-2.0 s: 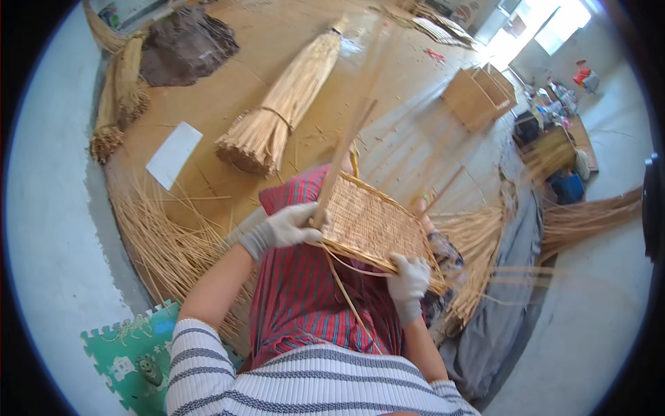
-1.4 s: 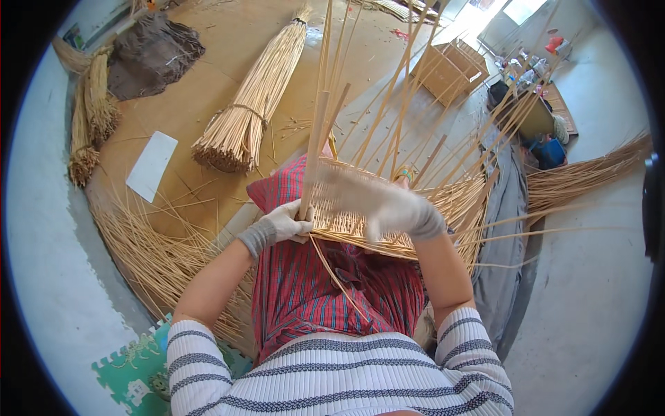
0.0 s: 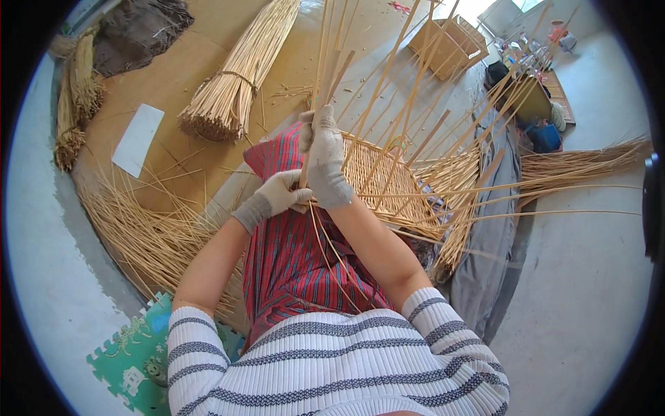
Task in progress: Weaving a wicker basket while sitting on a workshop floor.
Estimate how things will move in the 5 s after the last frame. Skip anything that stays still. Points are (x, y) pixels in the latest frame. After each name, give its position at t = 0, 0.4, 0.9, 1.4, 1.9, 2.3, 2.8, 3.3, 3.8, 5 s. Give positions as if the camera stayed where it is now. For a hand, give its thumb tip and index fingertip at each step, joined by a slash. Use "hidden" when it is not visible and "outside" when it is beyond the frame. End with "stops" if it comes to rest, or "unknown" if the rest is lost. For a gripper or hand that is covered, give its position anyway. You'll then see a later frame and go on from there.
unfinished wicker basket with upright stakes: (374, 182) (368, 179) (355, 180) (368, 182) (354, 175) (356, 170) (352, 169) (347, 167) (343, 162) (355, 168)
left hand: (311, 191)/(314, 186) (311, 190)/(313, 186) (311, 192)/(314, 184) (316, 183)/(316, 185) (311, 185)/(308, 186) (320, 185)/(312, 186) (322, 181)/(312, 182) (327, 194)/(335, 166) (331, 194)/(346, 181) (337, 190)/(355, 165)
right hand: (327, 108)/(305, 119) (317, 102)/(294, 120) (349, 233)/(347, 219) (328, 139)/(329, 104) (344, 244)/(342, 222) (387, 172)/(399, 174) (332, 138)/(341, 95) (352, 137)/(355, 132) (378, 175)/(396, 156) (362, 115)/(365, 89)

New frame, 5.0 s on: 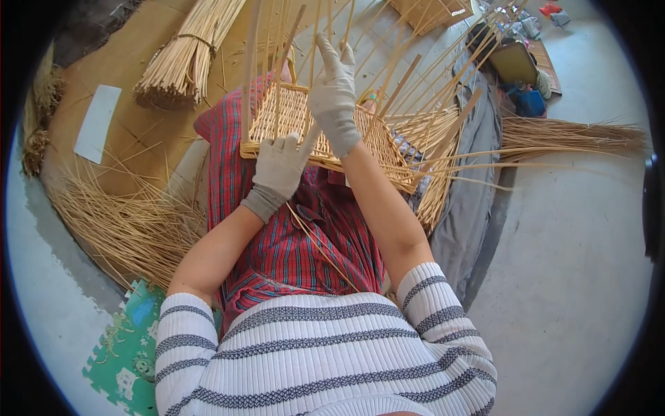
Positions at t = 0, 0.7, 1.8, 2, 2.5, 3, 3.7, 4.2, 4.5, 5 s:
unfinished wicker basket with upright stakes: (317, 127) (309, 131) (316, 126) (317, 126) (311, 124) (315, 125) (329, 132) (329, 132) (336, 130) (318, 129)
long single willow rod: hidden hidden hidden (201, 99) (198, 104) (189, 135) (484, 265) (518, 317) (459, 210) (428, 230)
left hand: (300, 152)/(318, 124) (307, 163)/(313, 146) (195, 99)/(192, 108) (195, 100)/(193, 109) (200, 111)/(194, 121) (192, 181)/(199, 184) (418, 265)/(419, 257) (448, 301)/(447, 290) (338, 169)/(343, 155) (292, 185)/(304, 177)
right hand: (323, 67)/(325, 38) (323, 165)/(328, 140) (325, 172)/(336, 150) (327, 172)/(338, 152) (323, 170)/(336, 151) (324, 168)/(334, 143) (552, 245)/(544, 246) (560, 322)/(554, 328) (472, 225)/(478, 227) (395, 211)/(402, 212)

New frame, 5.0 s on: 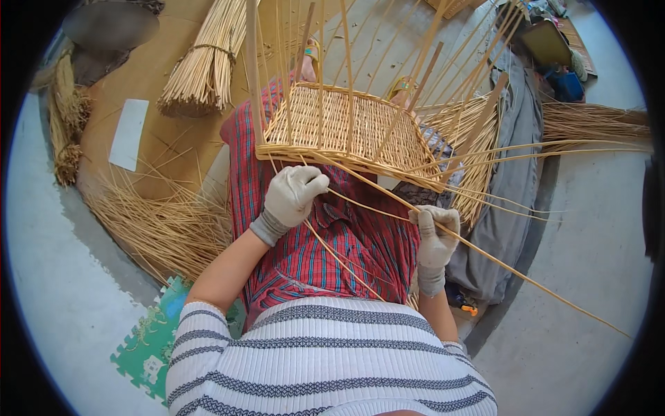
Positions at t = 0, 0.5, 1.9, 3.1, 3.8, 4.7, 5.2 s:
long single willow rod: (457, 237) (399, 273) (386, 298) (434, 179) (399, 79) hidden hidden
left hand: (316, 188)/(326, 181) (337, 211)/(345, 205) (335, 218)/(340, 211) (350, 232)/(354, 224) (357, 157)/(358, 143) (366, 170)/(379, 146) (362, 168)/(376, 154)
right hand: (422, 215)/(431, 216) (378, 247)/(390, 253) (359, 261)/(364, 259) (408, 169)/(409, 165) (385, 78)/(398, 40) (404, 189)/(412, 190) (392, 156)/(380, 182)

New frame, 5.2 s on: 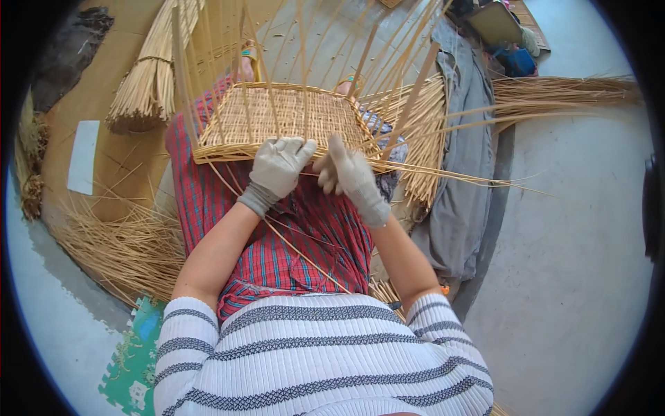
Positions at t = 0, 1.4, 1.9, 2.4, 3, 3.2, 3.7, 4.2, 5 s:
unfinished wicker basket with upright stakes: (286, 120) (281, 120) (290, 124) (287, 123) (289, 122) (283, 122) (290, 124) (306, 129) (315, 123)
left hand: (300, 159)/(312, 142) (327, 163)/(342, 143) (324, 164)/(334, 148) (330, 168)/(330, 152) (329, 166)/(336, 145) (341, 167)/(353, 147) (346, 164)/(351, 151) (335, 162)/(356, 131) (371, 172)/(374, 158)
right hand: (328, 142)/(320, 171) (318, 101)/(323, 90) (388, 172)/(370, 179) (396, 185)/(390, 187) (330, 59)/(332, 55) (349, 47)/(342, 47) (370, 163)/(368, 169) (385, 71)/(450, 23) (381, 181)/(379, 165)

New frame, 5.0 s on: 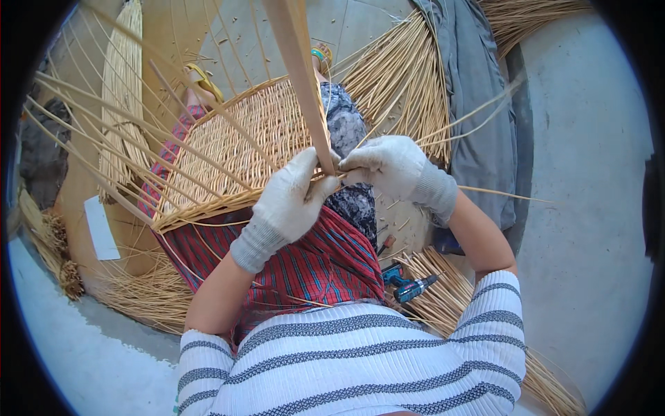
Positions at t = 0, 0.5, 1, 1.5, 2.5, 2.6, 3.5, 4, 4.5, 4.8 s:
unfinished wicker basket with upright stakes: (247, 151) (231, 151) (235, 210) (235, 161) (255, 159) (258, 155) (235, 162) (242, 162) (225, 170) (226, 170)
left hand: (332, 180)/(331, 162) (323, 175)/(317, 154) (300, 321)/(279, 294) (188, 218)/(178, 208) (206, 201)/(197, 192) (205, 200)/(198, 188) (199, 213)/(205, 185) (203, 208)/(207, 189) (201, 207)/(203, 191) (206, 218)/(196, 197)
right hand: (355, 181)/(347, 162) (338, 132)/(331, 71) (362, 163)/(371, 129) (290, 191)/(279, 172) (173, 166)/(149, 135) (167, 179)/(137, 151) (225, 198)/(210, 173) (188, 142)/(163, 110) (227, 195)/(207, 165) (232, 228)/(217, 171)

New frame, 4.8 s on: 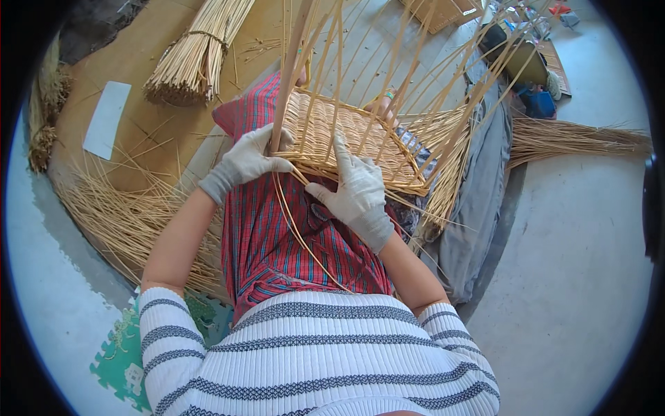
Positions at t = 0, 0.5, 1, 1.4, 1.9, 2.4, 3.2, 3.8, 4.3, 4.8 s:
left hand: (292, 167)/(290, 144) (294, 164)/(284, 136) (298, 156)/(283, 135) (314, 167)/(339, 138) (315, 163)/(335, 145) (318, 161)/(338, 141) (326, 156)/(354, 146) (336, 172)/(354, 145) (335, 156)/(354, 142) (341, 159)/(355, 141)
right hand: (317, 188)/(341, 137) (330, 213)/(327, 191) (394, 188)/(405, 178) (381, 125)/(382, 105) (383, 148)/(390, 126) (334, 170)/(367, 138) (361, 136)/(398, 93) (390, 178)/(371, 182) (389, 126)/(392, 104) (392, 167)/(409, 140)

